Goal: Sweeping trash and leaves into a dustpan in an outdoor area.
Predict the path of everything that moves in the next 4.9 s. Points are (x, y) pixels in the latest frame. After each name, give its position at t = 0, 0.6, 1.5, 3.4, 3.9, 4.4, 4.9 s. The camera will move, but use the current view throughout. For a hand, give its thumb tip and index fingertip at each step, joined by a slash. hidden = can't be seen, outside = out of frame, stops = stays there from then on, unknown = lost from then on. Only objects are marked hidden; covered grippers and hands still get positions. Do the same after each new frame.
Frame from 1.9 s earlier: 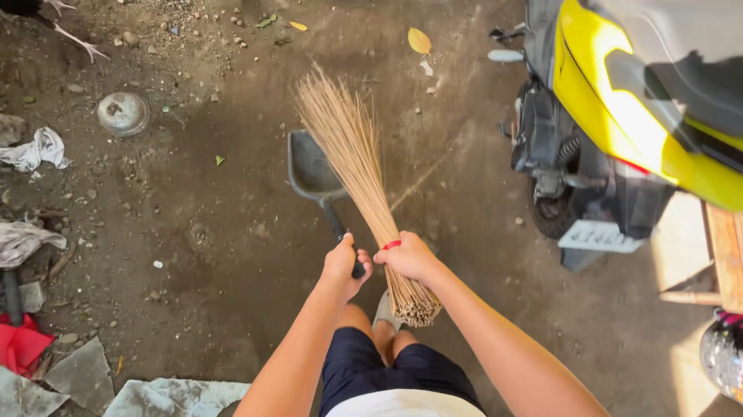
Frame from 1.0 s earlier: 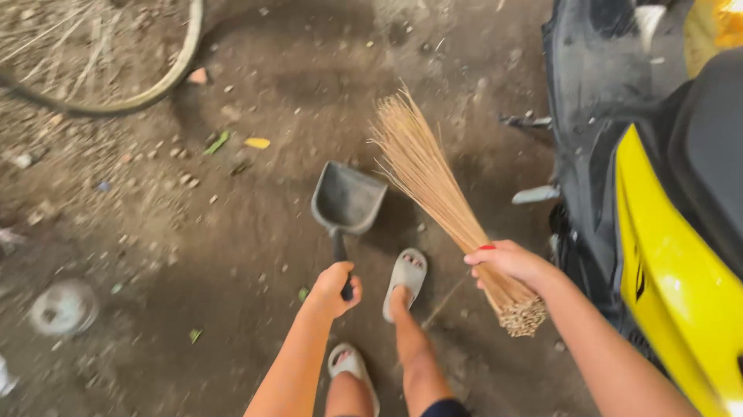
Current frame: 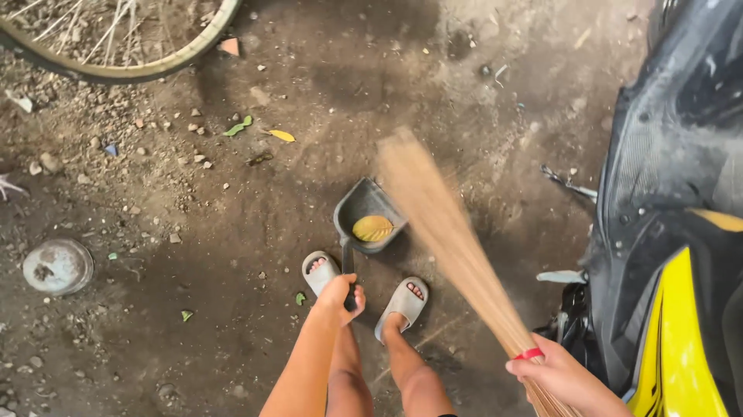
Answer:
stick broom with red band: (470, 272) (321, 124) (208, 177) hidden hidden hidden outside
dark gray long-handled dustpan: (367, 218) (210, 213) (200, 220) (140, 278) (23, 303) outside outside
broad yellow leaf: (371, 228) (158, 212) (149, 222) (66, 304) outside hidden hidden
narrow yellow leaf: (281, 136) (281, 136) hidden (217, 256) (162, 270) hidden hidden
green leaf: (238, 126) (238, 126) (228, 209) (199, 235) (128, 255) hidden hidden
left hand: (354, 277)/(353, 285) (217, 286)/(220, 295) (217, 277)/(216, 288) (200, 336)/(204, 347) (124, 312)/(127, 325) outside outside
right hand: (501, 363)/(505, 352) (332, 185)/(343, 145) (248, 245)/(247, 205) unknown

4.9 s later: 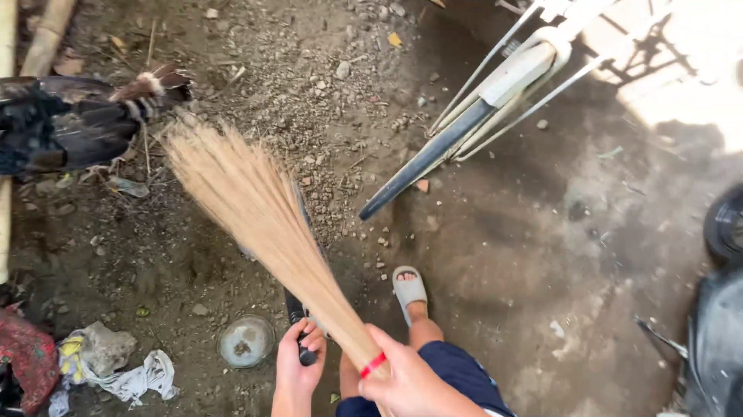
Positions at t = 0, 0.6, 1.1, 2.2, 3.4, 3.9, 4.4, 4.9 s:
stick broom with red band: (290, 255) (372, 122) (436, 49) (425, 61) (388, 72) (265, 16) (368, 51) (418, 50)
dark gray long-handled dustpan: (290, 237) (270, 121) (288, 13) (232, 28) (232, 71) outside (331, 10) (375, 21)
broad yellow leaf: hidden (279, 125) (294, 18) (237, 34) (235, 80) (237, 1) (340, 30) (380, 33)
narrow yellow leaf: hidden (257, 127) (274, 16) (218, 29) (218, 71) outside (325, 14) (364, 20)
green leaf: hidden (266, 103) outside (235, 15) hidden hidden hidden (386, 10)
narrow orange dry leaf: (421, 22) (421, 22) (421, 22) (421, 22) (421, 22) (421, 22) (421, 22) (405, 27)
left hand: (309, 323)/(309, 330) (287, 215)/(285, 220) (286, 94)/(283, 97) (246, 81)/(246, 86) (249, 100)/(248, 102) (234, 30)/(227, 33) (297, 73)/(293, 77) (347, 67)/(345, 74)
right hand: (368, 390)/(366, 330) (366, 184)/(382, 157) (425, 72)/(437, 68) (457, 85)/(458, 83) (411, 100)/(412, 94) (247, 51)/(261, 53) (356, 101)/(378, 84) (408, 78)/(418, 77)

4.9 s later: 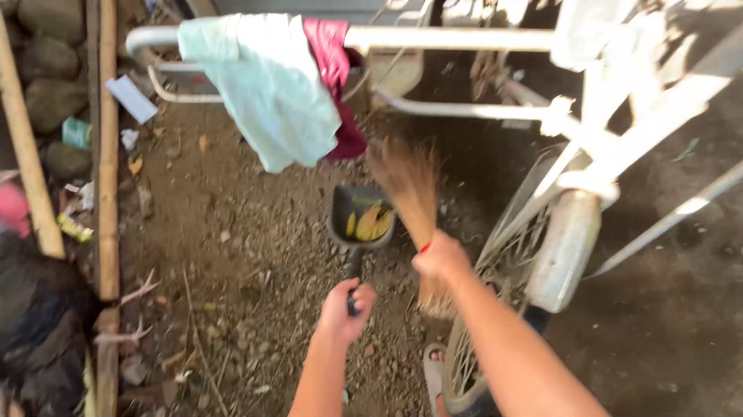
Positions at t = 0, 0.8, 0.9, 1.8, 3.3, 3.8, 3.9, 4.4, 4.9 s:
stick broom with red band: (418, 220) (437, 230) (446, 231) (442, 244) hidden hidden hidden (247, 199) (244, 186)
dark gray long-handled dustpan: (361, 218) (360, 267) (354, 275) (314, 305) (252, 360) (232, 350) (256, 334) (200, 253) (185, 225)
broad yellow leaf: (371, 226) (371, 273) (363, 280) (324, 312) (262, 367) (242, 355) (266, 337) (208, 253) (210, 223)
narrow yellow leaf: (351, 224) (349, 270) (340, 278) (300, 311) (240, 373) (222, 364) (247, 347) (189, 262) (178, 230)
green leaf: (367, 202) hidden hidden (318, 288) (249, 342) (230, 332) (253, 316) hidden hidden
narrow orange dry leaf: (380, 169) (361, 219) (357, 219) (317, 220) (247, 381) (227, 366) (250, 347) (183, 251) hidden
left hand: (356, 280)/(357, 288) (355, 321)/(357, 327) (348, 329)/(351, 334) (323, 364)/(323, 369) outside outside (305, 398)/(308, 410) (243, 317)/(248, 321) (247, 258)/(250, 261)
right hand: (423, 260)/(431, 243) (479, 247)/(468, 235) (494, 244)/(470, 225) (471, 284)/(469, 260) unknown

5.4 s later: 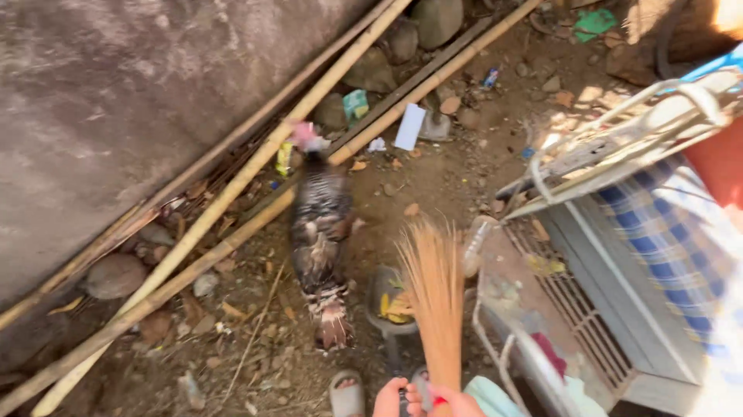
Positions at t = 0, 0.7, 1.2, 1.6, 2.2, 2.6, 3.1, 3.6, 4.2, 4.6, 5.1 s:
stick broom with red band: (439, 324) (444, 219) (482, 145) (459, 123) (442, 134) (415, 186) (329, 144) (339, 172) (293, 162) (345, 141) (358, 113)
dark gray long-handled dustpan: (392, 301) (399, 235) (391, 176) (353, 190) (343, 194) (334, 205) (307, 231) (294, 232) (281, 236) (283, 222) (292, 219)
broad yellow leaf: (399, 309) (409, 242) (395, 184) (358, 195) (348, 198) (341, 207) (313, 235) (300, 237) (288, 241) (289, 227) (299, 224)
narrow yellow leaf: (384, 305) (391, 239) (380, 179) (342, 193) (332, 197) (326, 205) (297, 237) (285, 239) (272, 243) (274, 229) (283, 226)
green leaf: hidden hidden (398, 163) (357, 178) (348, 183) (330, 198) (309, 217) (296, 219) (283, 223) (285, 210) (296, 207)
narrow orange dry leaf: hidden hidden (396, 181) (359, 187) (347, 190) (332, 210) (312, 233) (300, 236) (288, 240) (291, 229) (300, 224)
white rectangular paper: (409, 126) (409, 126) (409, 126) (409, 126) (371, 182) (369, 189) stops
yellow snack wrapper: (283, 159) (283, 159) (283, 159) (283, 159) (283, 159) (283, 159) (283, 159) (261, 163) (231, 145) (244, 128) (188, 87)
left hand: (407, 382)/(408, 390) (410, 302)/(414, 306) (395, 249)/(392, 252) (365, 255)/(362, 257) (352, 241)/(355, 244) (350, 255)/(352, 259) (332, 298)/(335, 298) (314, 300)/(314, 301) (301, 308)/(300, 311) (305, 285)/(306, 285) (309, 278)/(319, 279)
right hand: (429, 375)/(421, 378) (442, 224)/(430, 230) (480, 178)/(483, 182) (457, 148)/(472, 144) (446, 154)/(453, 150) (436, 197)/(433, 190) (337, 172)/(354, 161) (363, 178)/(362, 170) (330, 154)/(301, 145) (364, 141)/(360, 135) (386, 126)/(384, 114)

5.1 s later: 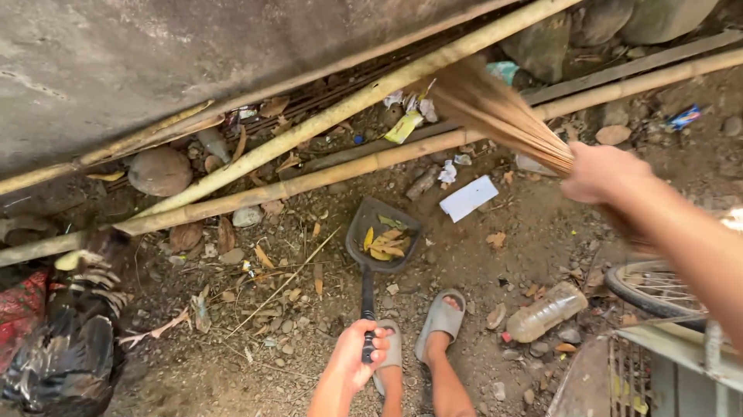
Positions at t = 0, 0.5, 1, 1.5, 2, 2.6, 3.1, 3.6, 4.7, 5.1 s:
stick broom with red band: (540, 145) (554, 167) (424, 160) (594, 174) (590, 235) (559, 282) (482, 330) (498, 241) (508, 262) (473, 354)
dark gray long-handled dustpan: (382, 235) (372, 241) (372, 238) (373, 240) (379, 232) (370, 238) (350, 260) (357, 263) (339, 267) (342, 265)
white rectangular paper: (468, 198) (468, 198) (468, 198) (468, 198) (468, 198) (373, 236) (356, 269) (373, 267) (360, 268) (360, 270)
yellow snack wrapper: (403, 126) (403, 126) (405, 162) (406, 183) (419, 175) (419, 175) (419, 175) (419, 175) (419, 175) (311, 311)
small crumpled white paper: (447, 174) (447, 174) (447, 174) (447, 174) (447, 174) (378, 194) (355, 238) (354, 252) (342, 252) (336, 259)
left hand: (374, 323)/(385, 331) (366, 315)/(369, 322) (367, 320)/(369, 327) (373, 320)/(372, 326) (363, 310)/(361, 316) (340, 297)/(335, 301) (331, 320)/(329, 325) (336, 332)/(334, 337) (328, 333)/(325, 339) (334, 343)/(328, 346)
right hand: (573, 190)/(575, 165) (595, 171)/(560, 155) (471, 172)/(454, 150) (677, 170)/(633, 153) (570, 268)/(569, 279) (560, 326)/(559, 308) (526, 377)/(518, 331) (531, 269)/(525, 248) (519, 308)/(523, 285) outside/(512, 385)

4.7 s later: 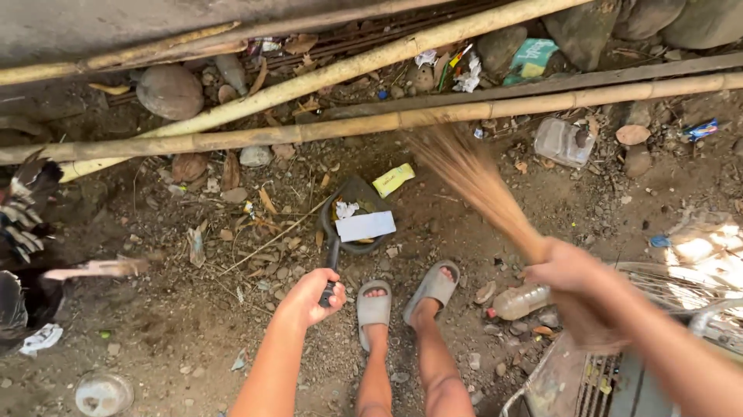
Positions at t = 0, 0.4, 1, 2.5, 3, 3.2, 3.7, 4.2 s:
stick broom with red band: (522, 234) (475, 314) (562, 309) outside outside outside outside outside
dark gray long-handled dustpan: (355, 215) (358, 214) (442, 217) (710, 126) outside outside (734, 121) (678, 118)
white rectangular paper: (365, 226) (371, 226) (467, 230) (742, 141) outside outside outside (715, 127)
yellow snack wrapper: (394, 180) (352, 231) (426, 220) (638, 143) (695, 108) (688, 125) (660, 136) (618, 134)
small crumpled white paper: (346, 210) (343, 215) (438, 204) (626, 121) (683, 95) (675, 112) (645, 124) (605, 122)
oval tan dry leaf: (633, 134) (633, 134) (633, 134) (633, 134) (633, 134) (633, 134) (633, 134) (588, 140)
left hand: (337, 277)/(333, 282) (341, 287)/(335, 289) (392, 276)/(388, 274) (625, 184)/(617, 185) (716, 131)/(709, 135) (712, 140)/(704, 142) (680, 164)/(674, 166) (629, 161)/(625, 164)
right hand: (526, 277)/(532, 258) (509, 375)/(507, 346) (546, 344)/(541, 346) (730, 242)/(715, 248) outside outside outside outside

